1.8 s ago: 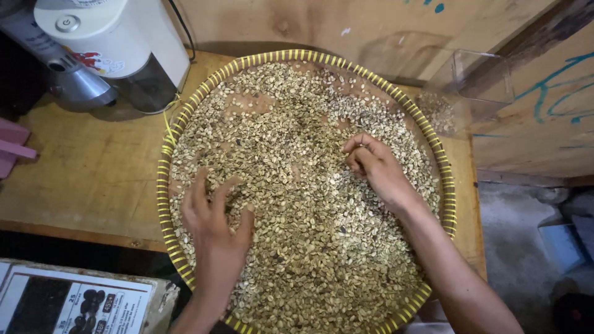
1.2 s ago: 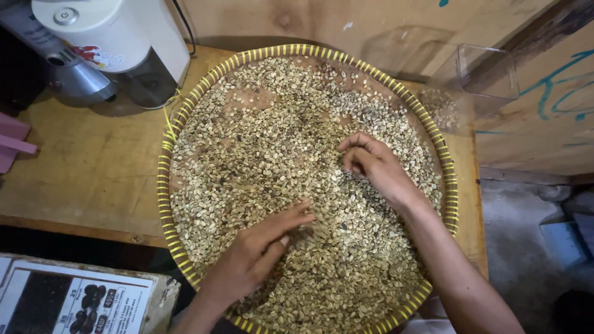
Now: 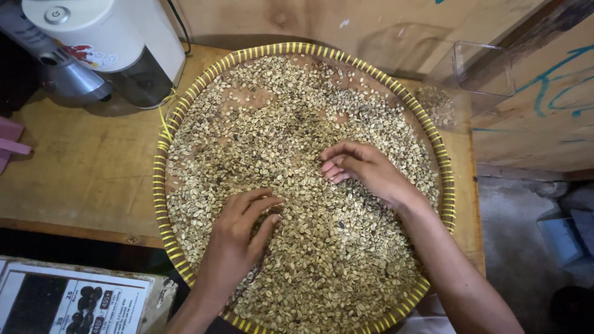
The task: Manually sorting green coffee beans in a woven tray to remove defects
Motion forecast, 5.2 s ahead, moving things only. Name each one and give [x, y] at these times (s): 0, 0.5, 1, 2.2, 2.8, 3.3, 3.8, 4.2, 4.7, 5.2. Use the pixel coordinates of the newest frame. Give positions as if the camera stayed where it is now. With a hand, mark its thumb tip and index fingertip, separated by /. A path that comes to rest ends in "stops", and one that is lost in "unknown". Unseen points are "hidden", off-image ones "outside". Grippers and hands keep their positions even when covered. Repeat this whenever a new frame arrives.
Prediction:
pile of green coffee beans: [303, 190] [306, 193] [317, 202] [322, 207] [319, 202] [318, 202] [319, 199] [320, 202] [316, 201] [315, 198]
left hand: [274, 219]/[278, 199] [284, 228]/[287, 207] [248, 159]/[253, 144] [359, 302]/[377, 255] [289, 226]/[288, 209] [307, 246]/[297, 232] [331, 270]/[320, 237] [322, 261]/[315, 229] [327, 272]/[324, 243] [327, 278]/[334, 257]
right hand: [340, 159]/[322, 160] [324, 179]/[329, 173] [336, 169]/[336, 159] [344, 156]/[342, 154] [317, 209]/[315, 207] [319, 224]/[302, 219] [333, 231]/[326, 216] [347, 247]/[342, 237] [345, 251]/[335, 247] [374, 197]/[364, 204]

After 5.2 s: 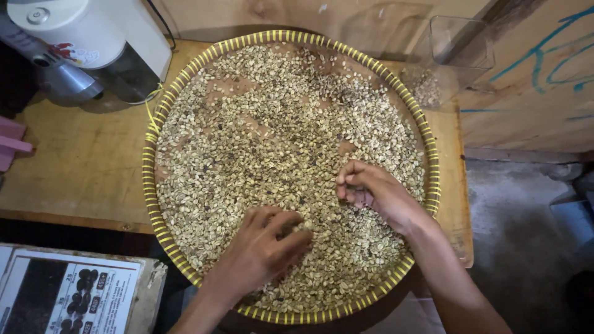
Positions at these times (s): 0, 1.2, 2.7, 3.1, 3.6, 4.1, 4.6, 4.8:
left hand: [305, 254]/[308, 233] [291, 232]/[288, 206] [292, 231]/[289, 206] [292, 231]/[289, 205] [293, 231]/[290, 204] [292, 231]/[289, 207] [256, 202]/[251, 176] [260, 206]/[254, 177]
right hand: [350, 176]/[340, 183] [363, 150]/[353, 153] [302, 145]/[296, 137] [316, 131]/[308, 132] [320, 132]/[308, 133] [314, 136]/[314, 138] [301, 186]/[287, 199] [322, 146]/[308, 142]

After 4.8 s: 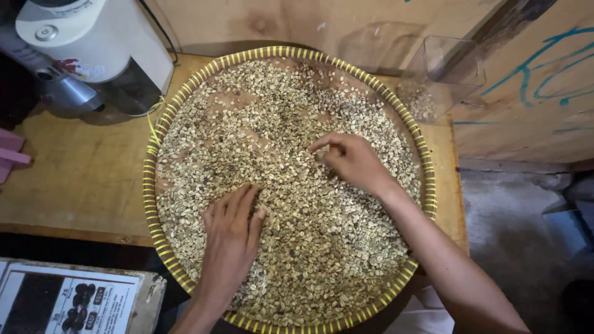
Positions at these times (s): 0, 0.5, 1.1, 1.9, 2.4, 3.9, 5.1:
pile of green coffee beans: [289, 192] [292, 191] [293, 195] [293, 192] [288, 194] [278, 195] [271, 187]
left hand: [260, 216]/[255, 187] [259, 193]/[261, 183] [291, 97]/[282, 88] [305, 262]/[303, 204] [235, 205]/[233, 168] [230, 169]/[240, 158] [236, 184]/[252, 175]
right hand: [321, 157]/[308, 153] [334, 137]/[329, 136] [343, 139]/[340, 131] [322, 159]/[315, 156] [258, 223]/[267, 217] [254, 178]/[263, 166] [272, 190]/[269, 188]

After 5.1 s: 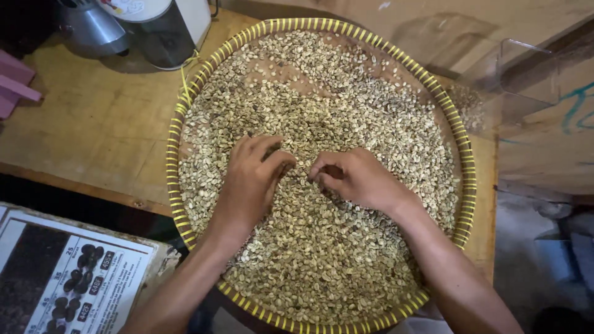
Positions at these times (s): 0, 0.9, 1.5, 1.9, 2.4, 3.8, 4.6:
small handful of defective coffee beans: [331, 172] [340, 163] [346, 158] [342, 165] [350, 155] [374, 159] hidden
left hand: [277, 168]/[296, 162] [269, 166]/[289, 160] [284, 167]/[293, 162] [291, 181]/[304, 172] [294, 181]/[299, 168] [298, 179]/[305, 154] [278, 167]/[293, 154]
right hand: [316, 182]/[312, 179] [322, 191]/[305, 192] [336, 165]/[324, 167] [327, 169]/[320, 165] [340, 162]/[330, 154] [367, 136]/[354, 155] [321, 174]/[325, 163]

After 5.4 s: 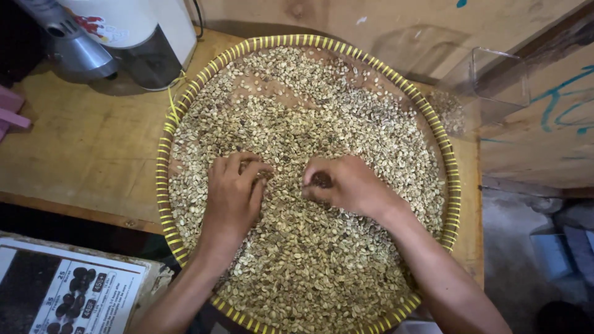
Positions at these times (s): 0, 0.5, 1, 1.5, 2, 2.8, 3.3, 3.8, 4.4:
small handful of defective coffee beans: [321, 179] [327, 167] [330, 157] [331, 164] [331, 171] [324, 196] [328, 184] [332, 172] hidden
left hand: [262, 184]/[269, 173] [260, 182]/[266, 168] [286, 200]/[279, 169] [277, 190]/[276, 175] [280, 196]/[291, 178] [278, 193]/[282, 189] [281, 193]/[283, 190] [281, 194]/[283, 187] [283, 191]/[287, 184]
right hand: [305, 198]/[306, 193] [314, 179]/[311, 171] [310, 168]/[313, 159] [320, 187]/[327, 178] [317, 183]/[311, 177] [304, 211]/[297, 203] [306, 188]/[299, 189] [330, 145]/[305, 157] [322, 157]/[333, 159]

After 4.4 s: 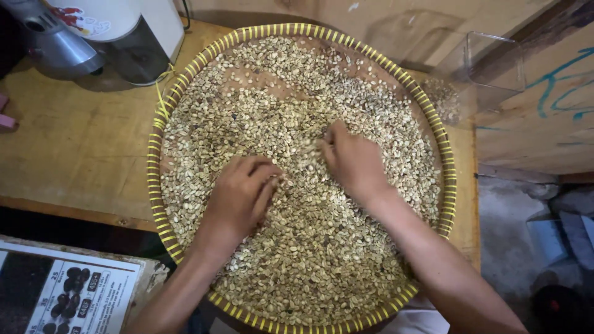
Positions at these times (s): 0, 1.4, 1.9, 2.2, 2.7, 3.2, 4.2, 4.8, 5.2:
small handful of defective coffee beans: hidden [308, 184] hidden hidden hidden [325, 170] [311, 179] [311, 184] hidden
left hand: [275, 183]/[280, 177] [272, 191]/[273, 189] [267, 188]/[269, 187] [268, 187]/[268, 185] [268, 187]/[269, 185] [270, 184]/[270, 180] [274, 186]/[277, 184] [268, 180]/[268, 176] [264, 180]/[260, 161]
right hand: [315, 148]/[326, 150] [292, 197]/[286, 191] [290, 199]/[282, 193] [286, 196]/[282, 193] [290, 198]/[291, 194] [316, 152]/[306, 158] [302, 195]/[298, 193] [303, 197]/[305, 196] [304, 172]/[301, 173]

